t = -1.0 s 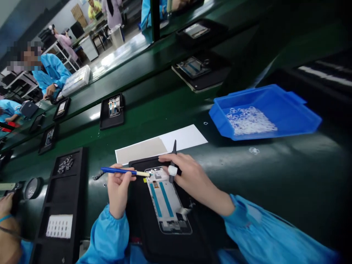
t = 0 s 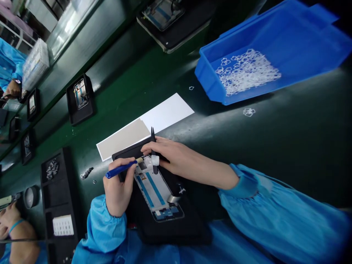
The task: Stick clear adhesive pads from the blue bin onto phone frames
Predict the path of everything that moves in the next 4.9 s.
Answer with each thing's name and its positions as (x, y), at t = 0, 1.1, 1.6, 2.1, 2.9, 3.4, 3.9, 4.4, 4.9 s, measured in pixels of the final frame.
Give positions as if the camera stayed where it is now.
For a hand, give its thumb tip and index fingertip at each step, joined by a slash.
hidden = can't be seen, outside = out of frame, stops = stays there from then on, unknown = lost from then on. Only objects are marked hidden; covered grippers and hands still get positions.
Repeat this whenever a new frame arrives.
blue pen-shaped tool with cream tip: (124, 168) (126, 170) (129, 169) (128, 173) (120, 168) (143, 178) (146, 176) (147, 182) (146, 151)
black tweezers with white wrap: (155, 152) (154, 152) (154, 152) (155, 152) (154, 152) (154, 154) (155, 153) (179, 144) (167, 117)
left hand: (132, 164)/(129, 160) (134, 165)/(133, 162) (137, 164)/(137, 162) (137, 166)/(137, 166) (129, 164)/(126, 164) (132, 174)/(140, 164) (134, 170)/(143, 162) (132, 174)/(141, 163) (140, 152)/(144, 140)
right hand: (158, 157)/(141, 155) (156, 157)/(142, 155) (157, 157)/(142, 156) (158, 157)/(142, 156) (155, 157)/(142, 156) (155, 158)/(142, 156) (163, 157)/(142, 157) (161, 139)/(149, 134) (153, 117)/(156, 119)

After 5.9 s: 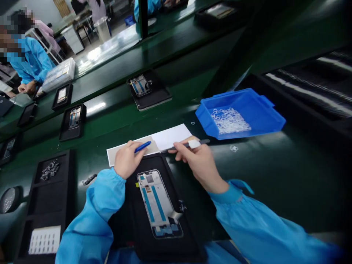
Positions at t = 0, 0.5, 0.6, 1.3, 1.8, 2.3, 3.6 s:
blue pen-shaped tool with cream tip: (140, 148) (143, 164) (144, 164) (151, 168) (149, 166) (119, 212) (131, 219)
black tweezers with white wrap: (189, 145) (173, 166) (173, 167) (177, 168) (170, 169) (167, 164) (168, 157)
phone frame with blue strips: (158, 204) (158, 204) (158, 204) (158, 204) (158, 204) (158, 204) (159, 212)
left hand: (146, 151)/(146, 148) (148, 168)/(147, 172) (148, 168)/(146, 173) (149, 171)/(147, 170) (149, 170)/(147, 170) (126, 208)/(121, 195) (147, 215)/(141, 193)
right hand: (170, 142)/(177, 148) (159, 164)/(163, 171) (160, 165)/(163, 172) (162, 165)/(167, 174) (158, 166)/(165, 172) (161, 166)/(155, 166) (157, 166)/(157, 161)

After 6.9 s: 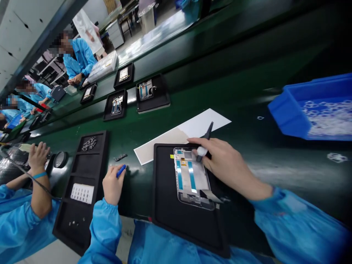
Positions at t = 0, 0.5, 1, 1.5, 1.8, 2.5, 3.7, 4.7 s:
blue pen-shaped tool with cream tip: (120, 172) (120, 168) (138, 168) (135, 182) (145, 195) (150, 175) (143, 172) (149, 164)
black tweezers with white wrap: (205, 144) (200, 200) (193, 175) (192, 168) (189, 169) (193, 165) (197, 166) (210, 151)
phone frame with blue strips: (193, 178) (192, 176) (189, 188) stops
left hand: (123, 168)/(124, 166) (125, 165)/(126, 167) (158, 169)/(158, 172) (139, 175)/(156, 180) (150, 198)/(161, 192) (157, 174)/(157, 174) (153, 167)/(149, 169) (158, 162)/(149, 161)
right hand: (198, 149)/(187, 143) (208, 206)/(182, 197) (174, 180)/(173, 171) (174, 170)/(176, 166) (172, 172)/(175, 169) (177, 168)/(173, 162) (178, 164)/(180, 158) (209, 154)/(194, 152)

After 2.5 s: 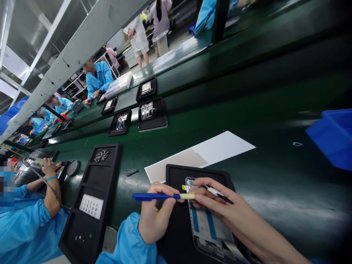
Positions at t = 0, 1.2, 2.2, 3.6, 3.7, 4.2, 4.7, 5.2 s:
blue pen-shaped tool with cream tip: (164, 197) (156, 192) (162, 184) (192, 178) (192, 179) (192, 183) (180, 173) (196, 177)
black tweezers with white wrap: (215, 193) (218, 194) (235, 178) (227, 184) (226, 184) (226, 184) (258, 183) (207, 140)
white and beige adhesive backing sheet: (199, 155) (199, 155) (199, 155) (199, 155) (199, 155) (199, 155) (199, 155) (183, 157)
left hand: (172, 197)/(171, 196) (167, 188)/(163, 189) (173, 183)/(163, 180) (202, 180)/(203, 177) (203, 181)/(204, 177) (203, 183)/(206, 181) (175, 173)/(177, 169) (189, 177)/(188, 171)
right hand: (194, 192)/(190, 185) (196, 189)/(198, 182) (233, 182)/(215, 177) (223, 186)/(208, 181) (222, 186)/(208, 182) (222, 186)/(207, 182) (241, 175)/(224, 168) (195, 135)/(190, 139)

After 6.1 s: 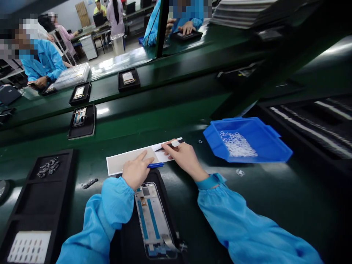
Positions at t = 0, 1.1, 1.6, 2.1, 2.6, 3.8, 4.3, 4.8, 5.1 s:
blue pen-shaped tool with cream tip: (153, 166) (141, 176) (141, 175) (142, 176) (146, 178) hidden (100, 136) (73, 135) (75, 130)
black tweezers with white wrap: (170, 145) (170, 184) (171, 183) (172, 183) (176, 187) (177, 187) (194, 175) (179, 171) (179, 170)
black foam tray: (151, 220) (151, 220) (151, 220) (151, 220) (151, 220) hidden (124, 133) (115, 111) (115, 111)
phone frame with blue strips: (154, 220) (154, 220) (154, 220) (154, 220) (154, 220) hidden (128, 128) (116, 112) (116, 112)
black foam tray with pale edge: (83, 122) (83, 122) (83, 122) (83, 122) (83, 122) (83, 122) (83, 122) (57, 129) (62, 126)
phone frame with blue strips: (80, 117) (80, 117) (80, 117) (80, 117) (80, 117) (80, 117) (80, 117) (56, 124) (59, 123)
left hand: (146, 166)/(153, 158) (145, 179)/(143, 185) (144, 179)/(142, 185) (145, 180)/(143, 184) (146, 181)/(144, 180) unknown
right hand: (160, 145)/(163, 148) (156, 179)/(160, 188) (157, 178)/(161, 187) (159, 178)/(161, 187) (161, 180)/(165, 191) (165, 181)/(160, 178) (186, 167)/(178, 161) (170, 165)/(164, 162) (170, 163)/(163, 160)

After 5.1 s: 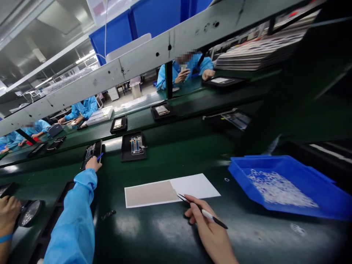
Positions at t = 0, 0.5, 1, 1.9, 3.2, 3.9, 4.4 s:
blue pen-shaped tool with cream tip: (100, 158) (117, 224) outside outside (102, 218) (135, 224) (125, 251)
black tweezers with white wrap: (203, 212) (199, 213) (233, 218) (179, 225) (181, 222) (179, 231) (178, 236)
black foam tray with pale edge: (92, 155) (132, 181) outside outside stops
phone frame with blue strips: (90, 152) (132, 167) (183, 253) outside outside stops
left hand: (100, 162)/(97, 160) (114, 218)/(122, 205) unknown
right hand: (190, 202)/(184, 198) (190, 208)/(184, 196) (208, 213)/(213, 205) (175, 225)/(163, 217) (177, 227)/(162, 215) (162, 237)/(163, 224) (160, 238)/(162, 226)

